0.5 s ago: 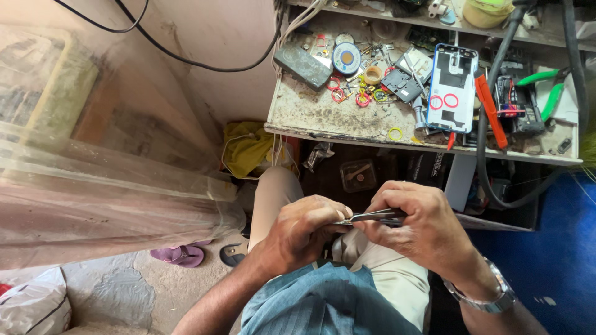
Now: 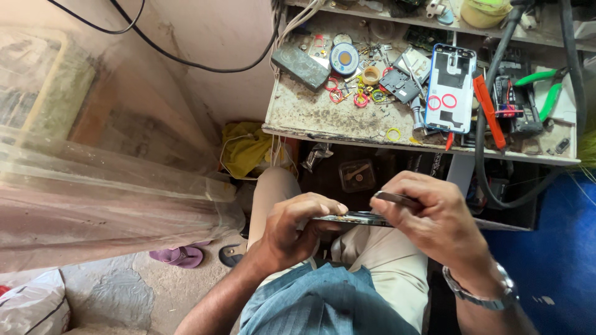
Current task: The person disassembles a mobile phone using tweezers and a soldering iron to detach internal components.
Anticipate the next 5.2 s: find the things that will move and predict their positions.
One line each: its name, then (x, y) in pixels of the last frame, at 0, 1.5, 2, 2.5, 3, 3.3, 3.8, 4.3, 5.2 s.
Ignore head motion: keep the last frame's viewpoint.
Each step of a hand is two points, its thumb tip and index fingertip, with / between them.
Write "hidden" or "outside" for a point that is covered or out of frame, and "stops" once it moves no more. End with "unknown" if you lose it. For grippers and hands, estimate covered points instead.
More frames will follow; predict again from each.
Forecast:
opened black smartphone body: (354, 219) (355, 219) (351, 230) (351, 253) (348, 270) (356, 261) (351, 230) (355, 230) (370, 105)
metal tweezers: (397, 199) (402, 237) (405, 249) (391, 226) (379, 205) (372, 194) (400, 204) (398, 223) (398, 102)
left hand: (337, 221)/(324, 208) (324, 217)/(307, 197) (320, 215)/(308, 185) (324, 226)/(326, 195) (321, 250)/(342, 215) (330, 239)/(341, 162) (345, 222)/(346, 214) (344, 241)/(340, 222) (353, 102)/(358, 85)
right hand: (378, 206)/(381, 209) (373, 237)/(383, 216) (365, 245)/(379, 231) (385, 232)/(357, 230) (348, 230)/(336, 240) (359, 219)/(342, 215) (372, 214)/(368, 210) (367, 237)/(369, 224) (377, 115)/(383, 101)

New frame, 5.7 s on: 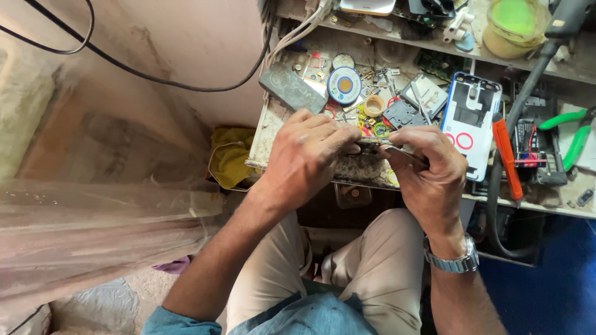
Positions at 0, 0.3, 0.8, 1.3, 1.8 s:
metal tweezers: (406, 154) (401, 153) (380, 167) stops
left hand: (346, 146)/(356, 133) (341, 146)/(358, 134) (347, 156)/(361, 141) stops
right hand: (383, 150)/(394, 138) (385, 150)/(387, 138) (394, 154)/(385, 141) stops

